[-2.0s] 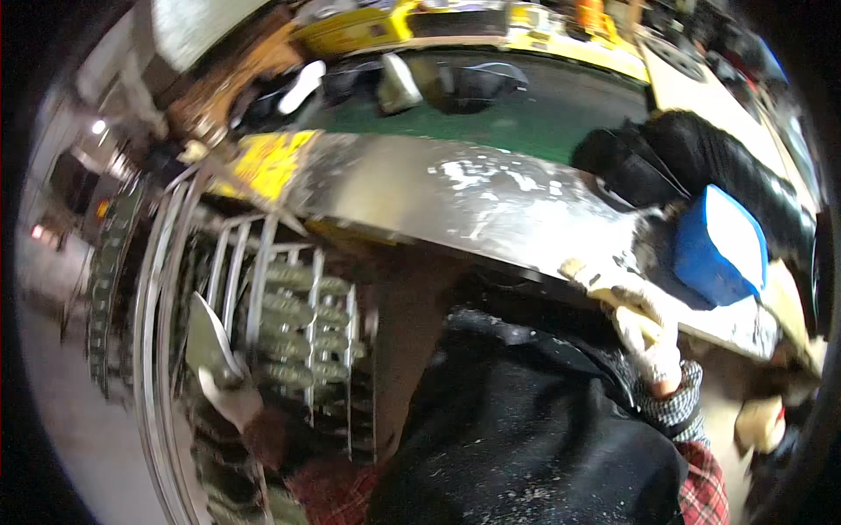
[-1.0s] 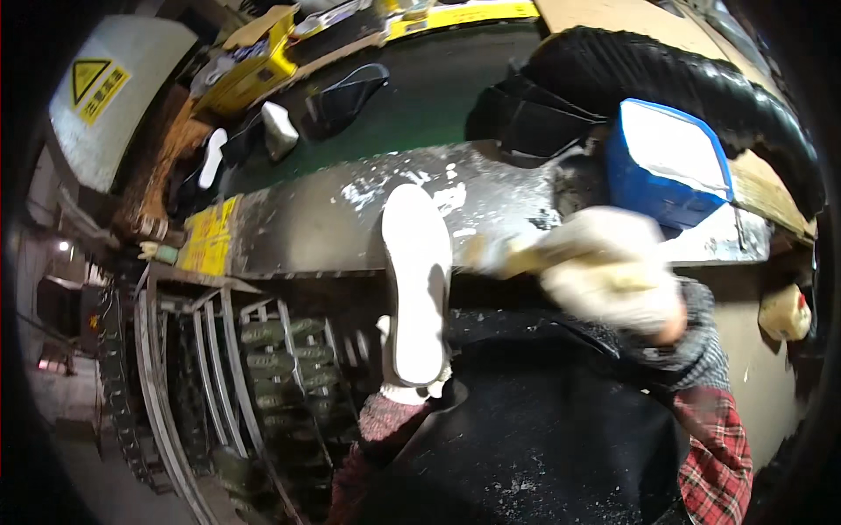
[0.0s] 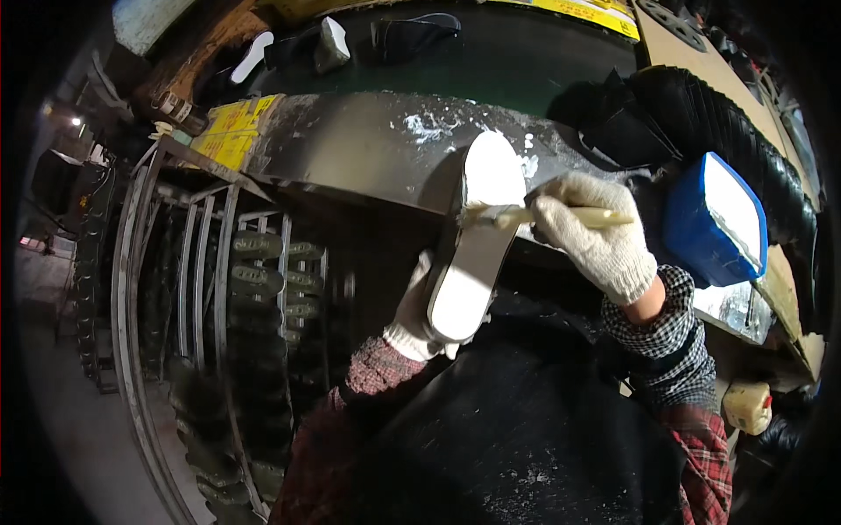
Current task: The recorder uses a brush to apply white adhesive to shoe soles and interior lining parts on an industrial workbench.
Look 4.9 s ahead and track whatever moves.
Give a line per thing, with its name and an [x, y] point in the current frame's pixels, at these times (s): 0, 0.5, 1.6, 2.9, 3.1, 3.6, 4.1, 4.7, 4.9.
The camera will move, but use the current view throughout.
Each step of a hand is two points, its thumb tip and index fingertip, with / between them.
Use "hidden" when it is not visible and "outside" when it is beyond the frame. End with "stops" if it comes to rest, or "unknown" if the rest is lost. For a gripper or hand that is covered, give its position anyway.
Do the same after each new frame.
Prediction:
wooden-handled glue brush: [541, 215] [509, 289] [653, 299] [548, 149] [518, 157] [583, 174] [527, 185] [651, 246] [680, 279]
green shoe last with white sole: [478, 236] [463, 246] [361, 37] stops
black shoe upper: [618, 131] [618, 131] [621, 126] [329, 129] [371, 148] [475, 224] [524, 184] [506, 155] [526, 159]
left hand: [419, 249]/[482, 255] [403, 258]/[461, 255] [567, 89]/[580, 117] [310, 154]/[307, 131] [361, 188]/[348, 149] [463, 249]/[457, 223] [489, 232]/[495, 215] [453, 145]/[471, 141] [512, 184]/[532, 184]
right hand: [535, 226]/[533, 229] [546, 298]/[533, 282] [650, 327]/[660, 306] [539, 175]/[527, 148] [519, 176]/[506, 153] [586, 196]/[600, 165] [537, 234]/[533, 203] [648, 276]/[647, 261] [655, 264]/[654, 254]

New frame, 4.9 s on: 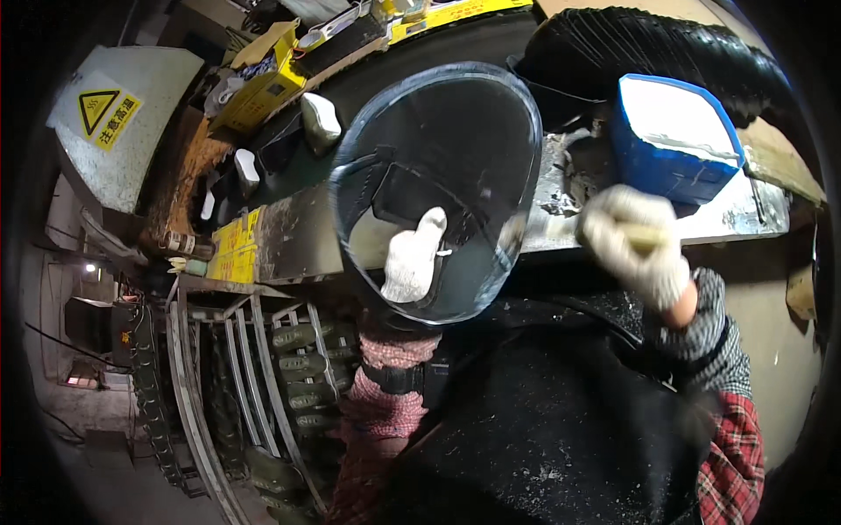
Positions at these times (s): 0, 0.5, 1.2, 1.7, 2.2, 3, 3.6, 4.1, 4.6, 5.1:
wooden-handled glue brush: [628, 232] [607, 236] [581, 223] [524, 256] [504, 273] [743, 150] [487, 216] [470, 266] [478, 327] [501, 252]
green shoe last with white sole: hidden hidden hidden [247, 475] [249, 451] [438, 258] [454, 281] [466, 265] [465, 266] [462, 288]
black shoe upper: [436, 194] [458, 255] [371, 143] [290, 119] stops
left hand: [439, 220]/[461, 209] [477, 267]/[485, 239] [413, 165]/[411, 154] [264, 376]/[258, 367] [266, 464]/[262, 459] [392, 318]/[450, 312] [427, 311]/[474, 322] [410, 300]/[452, 287] [410, 301]/[449, 287] [405, 320]/[443, 305]
right hand: [590, 231]/[589, 220] [616, 278]/[616, 244] [594, 239]/[592, 223] [554, 259]/[551, 244] [531, 275]/[527, 260] [750, 142]/[744, 143] [496, 210]/[487, 207] [451, 258]/[455, 253] [508, 320]/[496, 304] [521, 266]/[494, 243]

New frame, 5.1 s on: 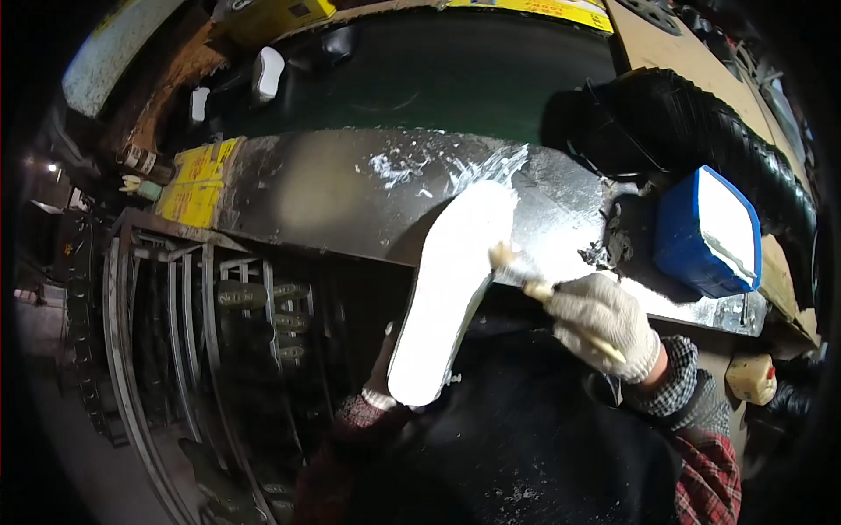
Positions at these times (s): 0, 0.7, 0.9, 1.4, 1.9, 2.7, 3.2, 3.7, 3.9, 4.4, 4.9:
wooden-handled glue brush: [549, 297] [682, 324] [721, 329] [758, 269] [751, 323] [599, 169] [659, 309] [660, 317] [639, 355] [633, 280] [598, 265]
green shoe last with white sole: [449, 291] [311, 63] stops
black shoe upper: [598, 131] [598, 131] [617, 142] [614, 230] [535, 215] [485, 254] [488, 218] [503, 255] [536, 279] [490, 172] [354, 47]
left hand: [387, 317]/[436, 312] [520, 105]/[532, 117] [575, 99]/[574, 121] [552, 275]/[555, 251] [503, 215]/[504, 169] [486, 259]/[490, 252] [490, 252]/[494, 237] [492, 292]/[496, 268] [528, 286]/[532, 261] [468, 192]/[462, 156] [260, 274]/[257, 257]
right hand: [560, 315]/[552, 289] [684, 356]/[695, 329] [721, 365]/[731, 337] [761, 270]/[764, 265] [755, 343]/[762, 326] [623, 219]/[615, 189] [654, 339]/[649, 317] [670, 331]/[665, 306] [639, 386]/[629, 352] [633, 292]/[641, 273] [626, 276]/[621, 263]

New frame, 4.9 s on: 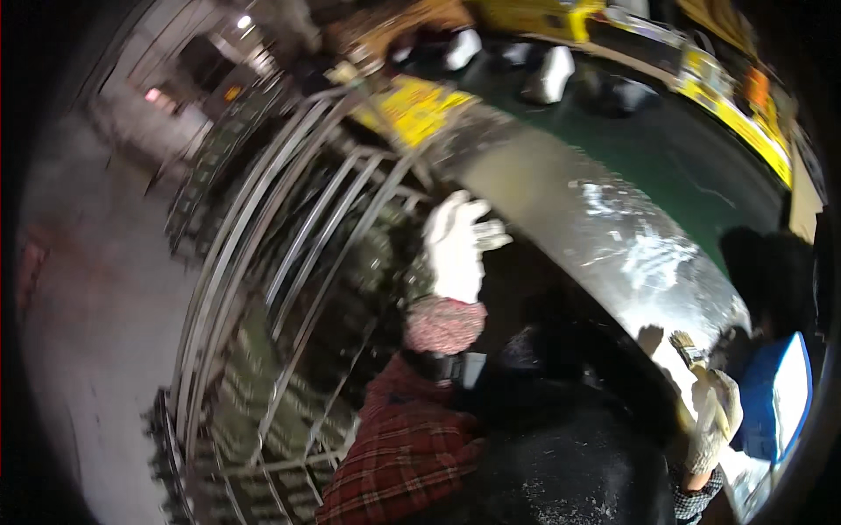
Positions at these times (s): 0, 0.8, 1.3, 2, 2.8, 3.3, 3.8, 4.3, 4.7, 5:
wooden-handled glue brush: [696, 367] [745, 373] hidden [663, 382] [626, 423] [717, 313] [664, 383] hidden hidden hidden
green shoe last with white sole: hidden [353, 239] [576, 262] [556, 323] [595, 314] [568, 334] [552, 256] [566, 81] stops
black shoe upper: [765, 269] [765, 269] [765, 269] [765, 269] [765, 269] [765, 269] [765, 269] [765, 269] [763, 275] [735, 289]
left hand: [462, 211]/[463, 198] [311, 303]/[336, 280] [561, 305]/[595, 332] [555, 336]/[573, 356] [566, 314]/[604, 336] [537, 313]/[576, 342] [542, 258]/[586, 302] [720, 169]/[709, 201] [773, 224]/[774, 235] [695, 342]/[700, 319]
right hand: [710, 386]/[711, 377] [752, 406]/[757, 392] unknown

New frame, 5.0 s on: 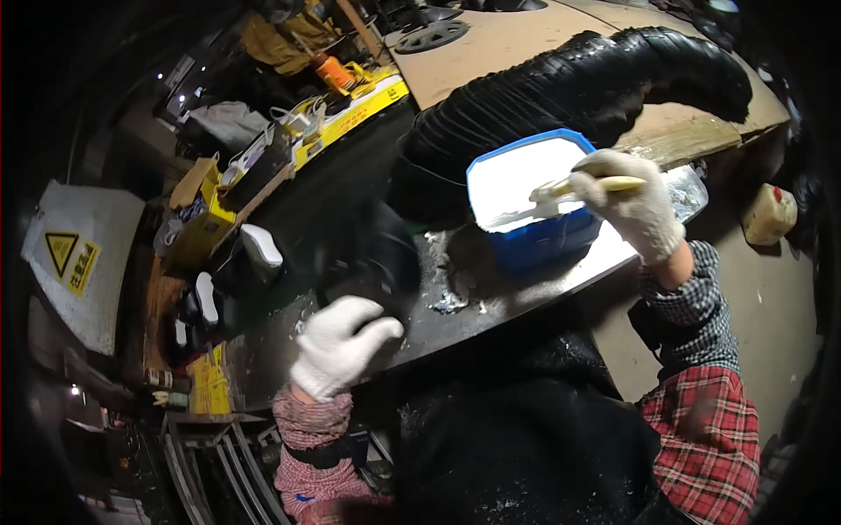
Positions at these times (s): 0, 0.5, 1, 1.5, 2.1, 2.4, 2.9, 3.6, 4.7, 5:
wooden-handled glue brush: [587, 186] [609, 255] [384, 288] [318, 447] [437, 248] [462, 323] [433, 353] [419, 353] [365, 301] [375, 353]
green shoe last with white sole: hidden hidden hidden hidden hidden hidden hidden outside [407, 385] [420, 373]
black shoe upper: [372, 265] [395, 293] [329, 369] [360, 325] [336, 361] [315, 308] [230, 279] stops
left hand: [394, 329]/[380, 315] [347, 307]/[345, 280] [353, 388]/[359, 387] [358, 367]/[372, 361] [349, 366]/[357, 356] [325, 319]/[327, 309] [253, 458]/[247, 449] outside [370, 420]/[416, 414] [366, 415]/[404, 399]
right hand: [575, 183]/[579, 179] [631, 268]/[628, 240] [402, 291]/[394, 281] [337, 464]/[313, 437] [456, 264]/[445, 241] [479, 338]/[467, 315] [455, 358]/[449, 338] [429, 360]/[425, 343] [362, 306]/[364, 296] [383, 333]/[384, 332]

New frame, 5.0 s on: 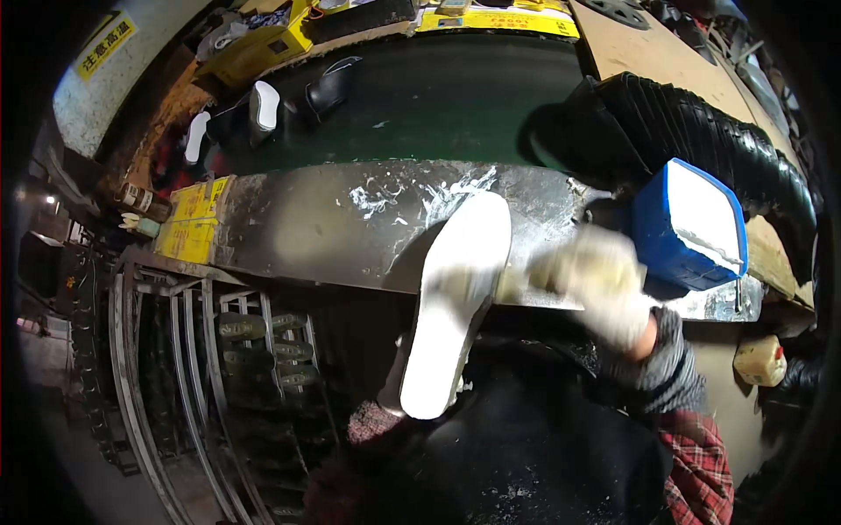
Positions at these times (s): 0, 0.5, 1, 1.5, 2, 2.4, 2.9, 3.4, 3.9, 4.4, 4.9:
wooden-handled glue brush: [515, 282] [515, 305] [512, 364] [582, 216] [535, 283] [639, 298] [759, 293] [746, 287] [689, 268] [604, 244] [535, 384]
green shoe last with white sole: [455, 304] [463, 280] [467, 289] [457, 304] [419, 271] [340, 140] [342, 79] stops
black shoe upper: [568, 135] [568, 135] [568, 135] [568, 135] [568, 135] [568, 135] [598, 146] [515, 236] [436, 247] [420, 263] [456, 215]
left hand: [399, 331]/[458, 335] [407, 317]/[457, 311] [401, 326]/[452, 323] [397, 331]/[440, 325] [392, 311]/[450, 331] [337, 175]/[367, 182] [540, 95]/[549, 91] [473, 272]/[482, 226] [444, 287]/[441, 324] [445, 291]/[455, 269] [442, 271]/[456, 252]
right hand: [545, 267]/[540, 265] [525, 309]/[521, 309] [544, 370]/[530, 352] [595, 217]/[582, 211] [538, 297]/[529, 275] [638, 332]/[648, 304] [753, 323]/[759, 302] [736, 290]/[753, 283] [694, 293]/[698, 264] [622, 244]/[610, 228] [554, 414]/[545, 391]

